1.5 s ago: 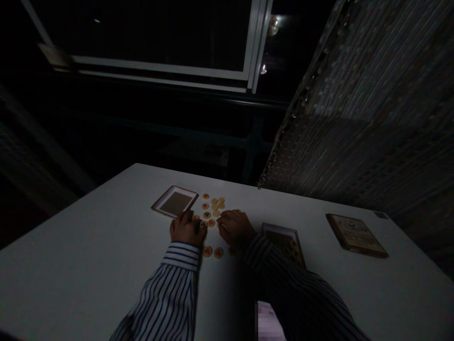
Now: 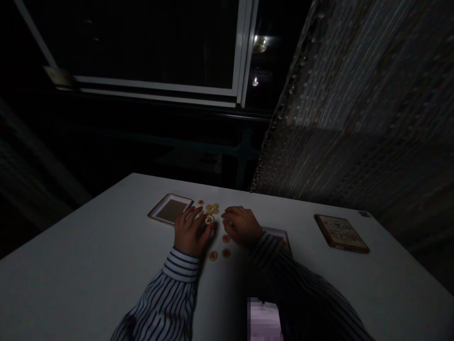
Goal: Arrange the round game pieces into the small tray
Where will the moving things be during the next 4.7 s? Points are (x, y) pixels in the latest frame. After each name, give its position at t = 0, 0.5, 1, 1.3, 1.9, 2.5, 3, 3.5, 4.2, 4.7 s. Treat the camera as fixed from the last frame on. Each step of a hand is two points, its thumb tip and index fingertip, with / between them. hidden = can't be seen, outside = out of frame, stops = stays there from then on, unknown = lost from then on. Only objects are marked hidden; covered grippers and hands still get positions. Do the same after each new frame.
round wooden game piece with black character: (209, 220) (232, 227) (255, 231) (264, 235) (265, 240) (268, 241) (269, 243) (271, 244) stops
left hand: (209, 225)/(208, 217) (232, 232)/(231, 222) (255, 236)/(255, 228) (264, 240)/(263, 231) (266, 246)/(265, 236) (268, 247)/(266, 238) (270, 250)/(268, 240) (267, 246)/(268, 239) stops
right hand: (225, 223)/(221, 217) (251, 225)/(247, 217) (271, 230)/(265, 224) (276, 231)/(270, 227) (277, 237)/(271, 236) (278, 242)/(273, 240) (276, 242)/(270, 241) stops

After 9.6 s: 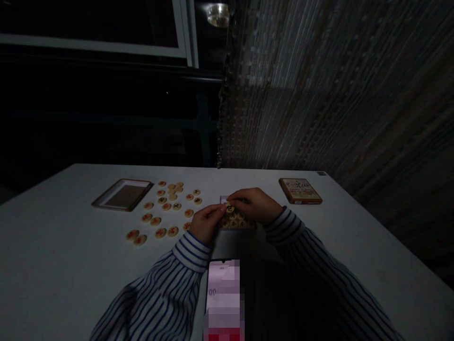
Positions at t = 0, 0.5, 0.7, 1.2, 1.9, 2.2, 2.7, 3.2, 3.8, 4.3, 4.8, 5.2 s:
round wooden game piece with black character: (231, 208) (225, 203) (226, 203) (228, 202) (241, 196) (241, 195) (241, 200) (240, 203) (240, 205) stops
left hand: (227, 208)/(227, 207) (223, 205)/(223, 205) (223, 205)/(223, 204) (222, 205)/(223, 205) (224, 214)/(225, 209) (223, 215)/(225, 210) stops
right hand: (232, 202)/(225, 202) (228, 208)/(224, 198) (227, 209)/(224, 199) (230, 206)/(226, 197) (242, 198)/(240, 191) (241, 198)/(240, 194) (242, 202)/(241, 199) (242, 205)/(239, 202) (242, 208)/(240, 205) stops

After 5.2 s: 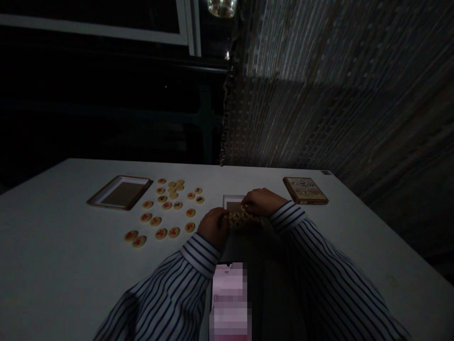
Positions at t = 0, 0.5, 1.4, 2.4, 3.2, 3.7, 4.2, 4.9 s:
right hand: (248, 209)/(243, 206) (248, 209)/(242, 206) (248, 209)/(242, 206) (249, 210)/(242, 207) (254, 197)/(249, 193) (261, 192)/(254, 189) (251, 209)/(243, 205) (249, 210)/(242, 207)

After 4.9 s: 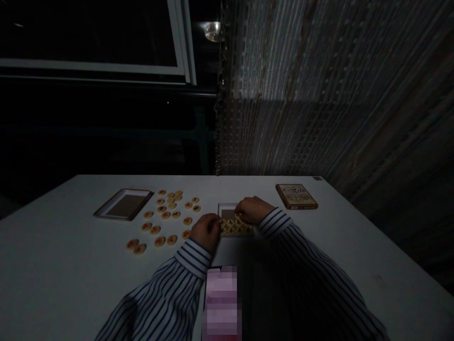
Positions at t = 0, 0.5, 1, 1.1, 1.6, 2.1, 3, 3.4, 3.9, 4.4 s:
left hand: (218, 222)/(220, 218) (217, 222)/(220, 218) (216, 221)/(218, 217) (214, 220)/(217, 216) (212, 219)/(213, 217) (188, 229)/(188, 230) (156, 207)/(158, 201) (157, 212)/(161, 207) (160, 211)/(164, 207) (161, 211)/(163, 205)
right hand: (242, 216)/(236, 214) (242, 216)/(236, 213) (244, 211)/(238, 208) (245, 205)/(241, 203) (245, 199)/(240, 197) (236, 203)/(231, 201) (184, 192)/(182, 192) (170, 201)/(168, 200) stops

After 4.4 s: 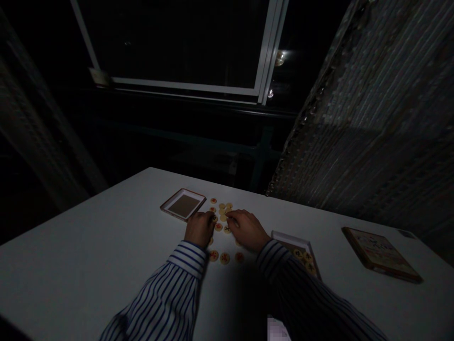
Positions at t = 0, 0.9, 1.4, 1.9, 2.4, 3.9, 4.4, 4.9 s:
round wooden game piece with black character: (214, 219) (216, 212) (229, 213) (257, 226) (279, 231) (283, 241) (282, 246) (281, 247)
left hand: (214, 222)/(215, 216) (215, 215)/(216, 205) (227, 219)/(228, 208) (257, 230)/(257, 218) (278, 236)/(279, 224) (280, 242)/(278, 237) (281, 242)/(278, 239) (279, 243)/(277, 241)
right hand: (230, 220)/(226, 216) (232, 218)/(227, 214) (250, 219)/(245, 213) (281, 224)/(273, 216) (296, 230)/(287, 225) (290, 242)/(281, 239) (288, 245)/(278, 242) (288, 246)/(278, 242)

